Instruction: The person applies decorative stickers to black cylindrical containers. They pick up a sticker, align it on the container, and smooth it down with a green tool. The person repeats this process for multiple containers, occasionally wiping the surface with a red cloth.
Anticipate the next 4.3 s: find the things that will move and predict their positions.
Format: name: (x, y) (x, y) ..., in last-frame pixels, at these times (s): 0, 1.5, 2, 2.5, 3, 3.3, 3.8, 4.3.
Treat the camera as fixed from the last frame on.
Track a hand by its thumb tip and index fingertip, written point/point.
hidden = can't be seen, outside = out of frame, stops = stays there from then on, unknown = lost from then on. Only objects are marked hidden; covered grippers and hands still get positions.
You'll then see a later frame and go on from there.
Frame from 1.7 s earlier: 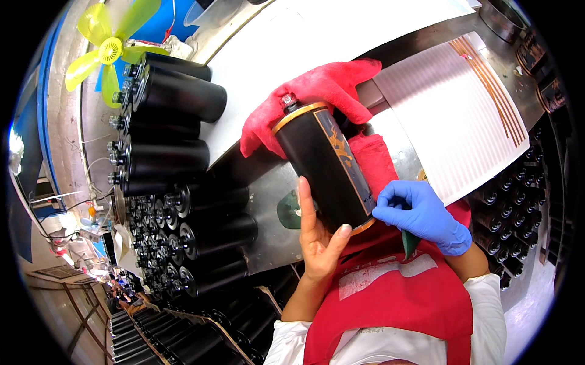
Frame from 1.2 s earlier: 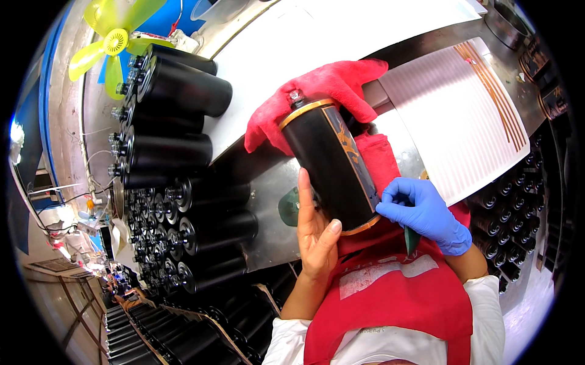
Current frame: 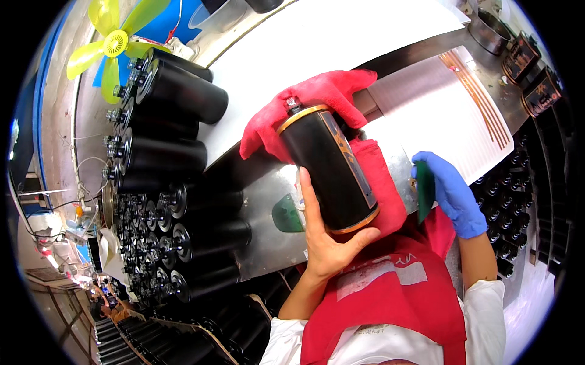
black bottle with label and gold bands: (329, 168) (319, 174) (318, 170) (319, 171) (320, 172) (321, 172) (323, 171) (320, 167)
green squeegee: (424, 190) (390, 224) (384, 229) (378, 233) (376, 235) (391, 228) (391, 223) (422, 152)
left hand: (370, 224)/(305, 171) (344, 231)/(292, 188) (355, 221)/(322, 182) (357, 233)/(309, 187) (353, 226)/(299, 189) (345, 231)/(291, 197) (362, 240)/(374, 231) (364, 233)/(374, 222)
right hand: (422, 159)/(416, 161) (386, 216)/(389, 198) (381, 226)/(382, 205) (373, 234)/(376, 212) (374, 234)/(375, 213) (387, 215)/(389, 199) (387, 213)/(386, 197) (400, 119)/(397, 129)

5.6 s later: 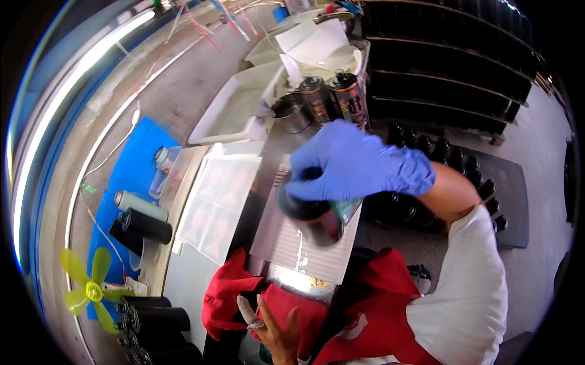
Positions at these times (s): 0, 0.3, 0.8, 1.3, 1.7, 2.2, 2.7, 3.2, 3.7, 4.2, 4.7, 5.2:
black bottle with label and gold bands: (312, 210) (360, 145) (295, 132) (290, 133) (283, 135) stops
black bottle without gold bands: (146, 226) (146, 226) (146, 226) (146, 226) (145, 230) (200, 322) (265, 312) (265, 314) (270, 317) stops
green squeegee: (346, 208) (372, 135) (298, 122) (294, 122) (320, 133) (253, 244) (248, 234) (240, 222) (209, 225) (206, 227) (204, 226) (203, 221)
translucent white cover sheet: (218, 210) (218, 210) (218, 210) (218, 210) (218, 210) (218, 210) (208, 211) (210, 212) stops
left hand: (297, 307)/(257, 296) (294, 303)/(269, 282) (211, 274)/(188, 253) (121, 228)/(104, 226) (125, 212)/(121, 219) (154, 309)/(155, 316) (212, 292)/(214, 299) (208, 293)/(207, 298) (228, 300)/(217, 302) (227, 300)/(217, 302) stops
right hand: (296, 187)/(307, 177) (342, 107)/(353, 105) (281, 108)/(286, 106) (278, 109)/(284, 102) (294, 120)/(294, 116) (231, 251)/(224, 247) (226, 245)/(226, 240) (222, 237)/(226, 235) (188, 228)/(187, 224) stops

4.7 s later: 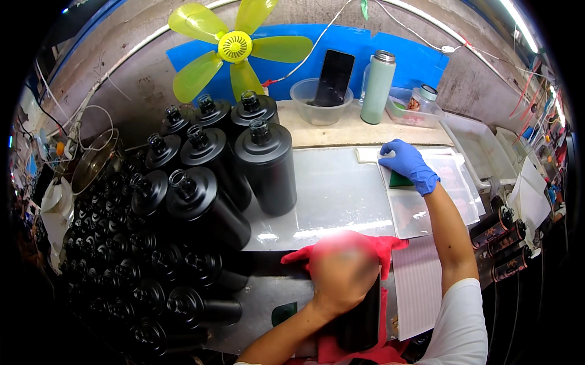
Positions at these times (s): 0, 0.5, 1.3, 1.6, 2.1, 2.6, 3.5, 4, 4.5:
black bottle without gold bands: (358, 313) (359, 314) (355, 310) (364, 309) (352, 302) (350, 304) (348, 298) (353, 299) (360, 305)
green squeegee: (399, 180) (405, 177) (457, 209) (502, 199) (502, 213) (476, 249) (506, 230) (520, 219) (468, 350)
translucent white cover sheet: (431, 193) (432, 196) (424, 202) (465, 198) (478, 185) hidden hidden hidden hidden
patterned rectangular label sticker: hidden hidden hidden hidden (446, 206) (446, 206) (466, 202) (512, 195) (438, 345)
left hand: (378, 270)/(372, 260) (379, 270)/(372, 260) (369, 270)/(363, 259) (374, 268)/(370, 260) (359, 267)/(356, 258) (354, 265)/(351, 259) (350, 316)/(336, 276) (357, 318)/(335, 273) (370, 344)/(344, 286)
right hand: (383, 162)/(385, 154) (387, 164)/(387, 156) (438, 195)/(438, 191) (501, 174)/(501, 172) (493, 188)/(487, 182) (481, 221)/(470, 229) (487, 200)/(490, 199) (528, 184)/(528, 181) (445, 334)/(443, 321)

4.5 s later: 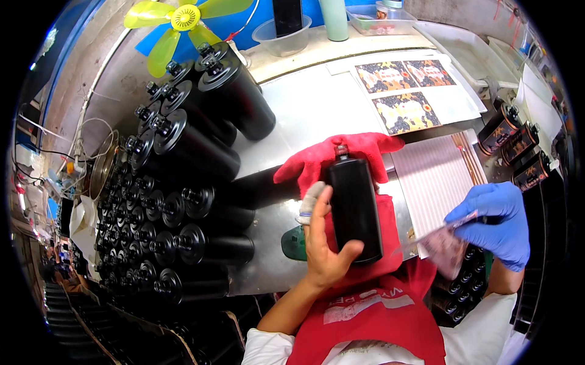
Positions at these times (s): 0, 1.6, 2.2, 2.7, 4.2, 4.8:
green squeegee: (489, 255) (394, 213) (396, 212) (395, 212) (408, 272) (397, 262)
patterned rectangular label sticker: (445, 245) (354, 216) stops
left hand: (367, 252)/(329, 189) (328, 186)/(325, 189) (324, 184)/(322, 188) (324, 185)/(322, 189) (338, 257)/(335, 259) (348, 266)/(328, 222)
right hand: (455, 233)/(446, 213) (368, 177)/(369, 177) (370, 177)/(371, 178) (369, 177)/(370, 178) (383, 245)/(386, 249) (363, 279)/(374, 227)

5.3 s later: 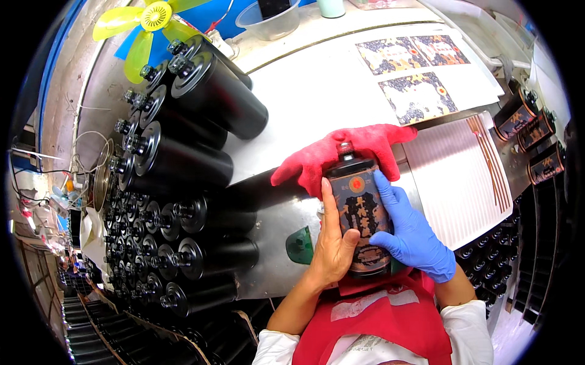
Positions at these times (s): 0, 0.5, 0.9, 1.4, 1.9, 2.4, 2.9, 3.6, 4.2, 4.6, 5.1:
green squeegee: (398, 265) (402, 252) (437, 212) (415, 204) (383, 194) (399, 198) (400, 213) (389, 228) (391, 210) (382, 246) (369, 176)
green squeegee: (300, 245) (300, 245) (302, 245) (295, 250) (332, 203) (322, 213) (324, 227) (343, 244) (323, 238) (304, 244) (303, 249)
left hand: (357, 229)/(324, 182) (347, 232)/(323, 185) (308, 250)/(286, 233) (297, 247)/(288, 232) (339, 191)/(328, 182) (313, 200)/(307, 196) (323, 216)/(314, 208) (349, 233)/(337, 223) (317, 229)/(310, 223) (301, 239)/(292, 229) (357, 260)/(330, 221)
right hand: (364, 241)/(380, 169) (379, 218)/(378, 172) (437, 199)/(434, 184) (367, 178)/(355, 172) (383, 190)/(387, 164) (401, 185)/(401, 171) (402, 202)/(404, 185) (390, 225)/(398, 200) (394, 205)/(399, 185) (393, 246)/(400, 239) (384, 189)/(383, 179)

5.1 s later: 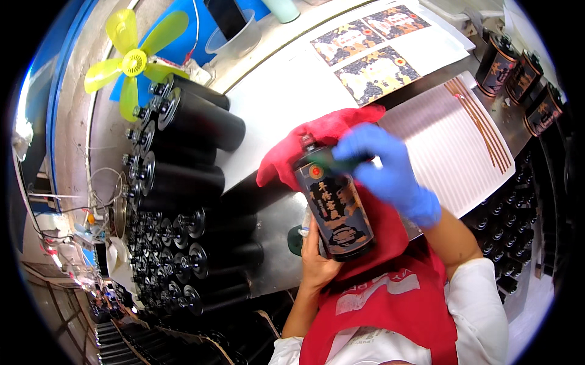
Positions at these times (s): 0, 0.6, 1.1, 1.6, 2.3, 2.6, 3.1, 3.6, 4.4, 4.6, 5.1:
black bottle without gold bands: (334, 202) (333, 201) (331, 203) (334, 200) (333, 204) (332, 203) (331, 204) (336, 204) (344, 196) (318, 206) (307, 189)
green squeegee: (331, 162) (354, 271) (352, 270) (377, 271) (489, 195) (492, 210) (512, 214) (500, 96) (533, 217) (515, 235) (532, 175)
patterned rectangular label sticker: (335, 206) (338, 203) (339, 203) (341, 201) (335, 206) (334, 205) (333, 206) (339, 205) (358, 195) (333, 204) (317, 176)
thin gold sticker strip: hidden hidden hidden hidden (476, 131) (477, 141) (483, 150) (460, 93) (441, 202) (397, 218) (415, 188)
left hand: (350, 245)/(316, 211) (361, 246)/(318, 218) (364, 245)/(315, 229) (364, 249)/(306, 227) (349, 250)/(303, 211) (350, 251)/(302, 209) (351, 250)/(302, 210) (360, 249)/(307, 209) (367, 251)/(345, 222) (362, 264)/(335, 220) (349, 224)/(353, 224)
right hand: (349, 171)/(344, 161) (374, 265)/(358, 266) (373, 265)/(357, 262) (401, 270)/(393, 265) (491, 163)/(495, 157) (491, 187)/(492, 182) (499, 184)/(499, 185) (464, 71)/(465, 77) (478, 195)/(480, 182) (449, 223)/(451, 211) (479, 142)/(481, 139)

